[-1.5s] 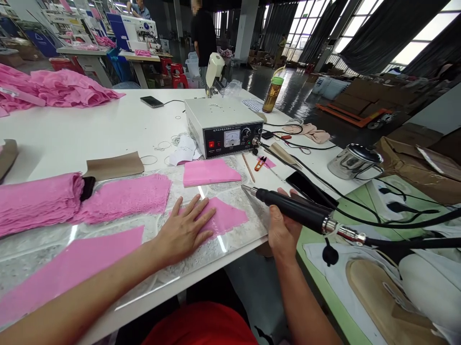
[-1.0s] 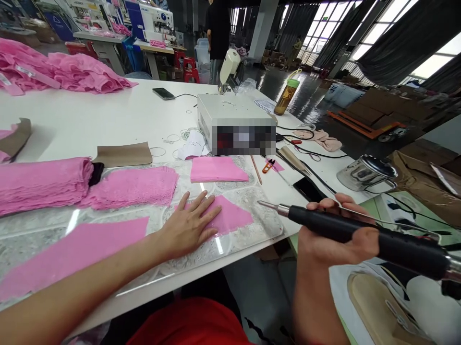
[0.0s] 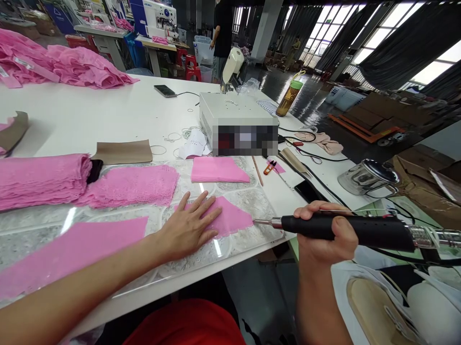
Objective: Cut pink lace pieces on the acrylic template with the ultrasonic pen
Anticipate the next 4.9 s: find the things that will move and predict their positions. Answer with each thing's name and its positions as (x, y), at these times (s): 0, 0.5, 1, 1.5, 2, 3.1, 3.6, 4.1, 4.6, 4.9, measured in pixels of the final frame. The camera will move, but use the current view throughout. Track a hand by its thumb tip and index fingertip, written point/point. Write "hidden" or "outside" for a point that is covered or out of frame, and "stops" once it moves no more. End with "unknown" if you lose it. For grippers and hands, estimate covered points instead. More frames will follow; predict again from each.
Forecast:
black ultrasonic cutting pen: (352, 230) (349, 230) (360, 226) (323, 224) (267, 234) (251, 243) (247, 244) (225, 256) (193, 268) (197, 266)
right hand: (334, 220)/(321, 211) (332, 221)/(321, 215) (380, 218)/(340, 199) (319, 220)/(312, 207) (253, 235)/(242, 218) (238, 244)/(227, 230) (232, 247)/(225, 237) (213, 260)/(205, 243) (179, 270)/(168, 252) (183, 265)/(174, 248)

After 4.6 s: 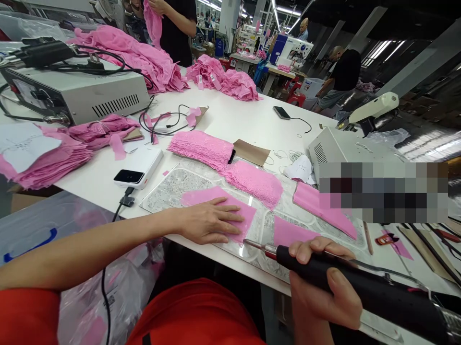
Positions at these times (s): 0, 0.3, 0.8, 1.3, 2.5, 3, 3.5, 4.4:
black ultrasonic cutting pen: (348, 281) (351, 282) (353, 283) (349, 277) (281, 224) (230, 204) (224, 202) (218, 201)
left hand: (227, 243)/(241, 236) (228, 247)/(243, 236) (227, 250)/(243, 237) (227, 253)/(244, 237) (172, 192)/(193, 197) (168, 197)/(192, 201) (167, 196)/(189, 203) (165, 196)/(185, 206)
right hand: (331, 271)/(328, 251) (336, 271)/(331, 251) (336, 273)/(332, 252) (332, 268)/(329, 248) (268, 212)/(269, 191) (217, 194)/(219, 181) (213, 193)/(215, 180) (208, 194)/(210, 181)

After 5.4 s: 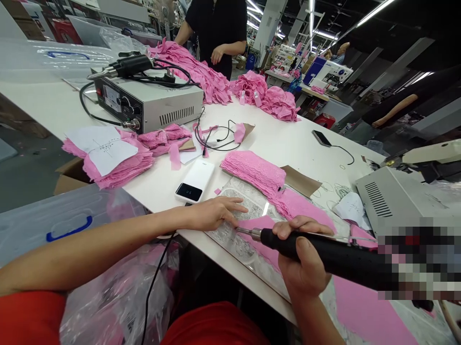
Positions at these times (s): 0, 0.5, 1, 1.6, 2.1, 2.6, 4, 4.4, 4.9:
black ultrasonic cutting pen: (324, 254) (382, 246) (446, 269) outside outside outside outside outside outside
left hand: (217, 215)/(238, 230) (250, 227)/(261, 229) (275, 241)/(282, 238) (291, 268)/(301, 258) (291, 269)/(301, 259) (292, 269)/(302, 260) (292, 298)/(313, 291) (293, 302)/(310, 292) (292, 307)/(310, 292)
right hand: (299, 237)/(305, 232) (356, 226)/(362, 221) (403, 240)/(413, 233) (457, 286)/outside (450, 286)/(460, 279) (436, 279)/(443, 275) (448, 298)/(455, 290) (451, 299)/(457, 291) (457, 312)/(453, 297)

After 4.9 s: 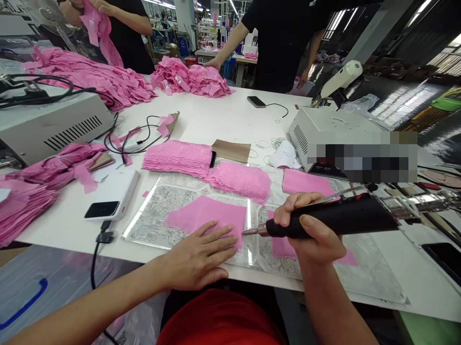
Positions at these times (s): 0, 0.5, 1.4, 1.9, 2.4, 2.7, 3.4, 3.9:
black ultrasonic cutting pen: (333, 218) (333, 217) (329, 216) (330, 219) (321, 215) (317, 204) (283, 191) (276, 188)
left hand: (226, 272)/(240, 251) (221, 267)/(234, 246) (183, 233)/(195, 218) (182, 232)/(196, 217) (182, 233)/(194, 217) (182, 234)/(193, 219) stops
right hand: (303, 217)/(300, 206) (304, 212)/(301, 205) (304, 210)/(302, 200) (303, 212)/(301, 203) (297, 211)/(296, 205) (291, 196)/(291, 190) (263, 185)/(264, 180) (254, 183)/(257, 178)

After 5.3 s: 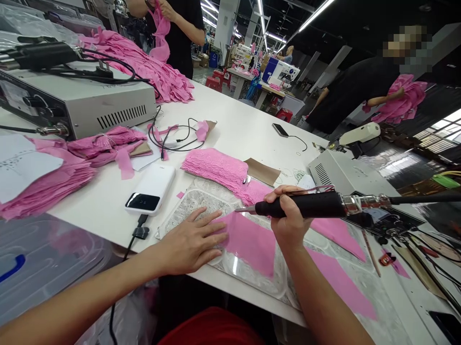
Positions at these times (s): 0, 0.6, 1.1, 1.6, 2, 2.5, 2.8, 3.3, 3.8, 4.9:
black ultrasonic cutting pen: (303, 206) (301, 211) (296, 211) (297, 211) (297, 210) (292, 214) (290, 214) (280, 216) (273, 215) (448, 268)
left hand: (219, 251)/(230, 238) (206, 259)/(218, 242) (200, 262)/(213, 242) (200, 263)/(212, 243) (201, 264)/(212, 243) (201, 266)/(212, 243) (201, 266)/(212, 243) (200, 265)/(211, 244) (199, 265)/(210, 244) (309, 320)/(316, 303)
right hand: (282, 196)/(283, 194) (280, 201)/(281, 198) (274, 202)/(277, 198) (276, 202)/(279, 197) (275, 202)/(279, 200) (270, 205)/(272, 200) (267, 207)/(270, 203) (257, 208)/(260, 203) (249, 208)/(252, 204) (412, 254)/(413, 247)

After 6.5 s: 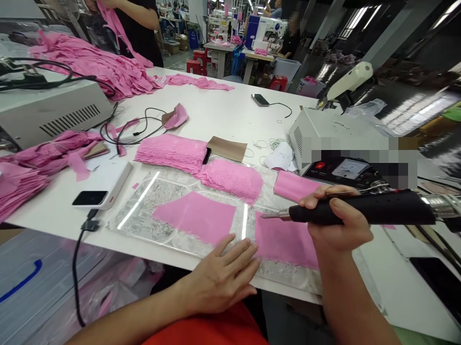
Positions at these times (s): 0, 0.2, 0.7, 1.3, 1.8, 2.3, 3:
right hand: (332, 204)/(332, 195) (331, 201)/(333, 193) (321, 199)/(322, 190) (324, 198)/(327, 192) (322, 207)/(321, 199) (325, 209)/(322, 201) (316, 214)/(315, 208)

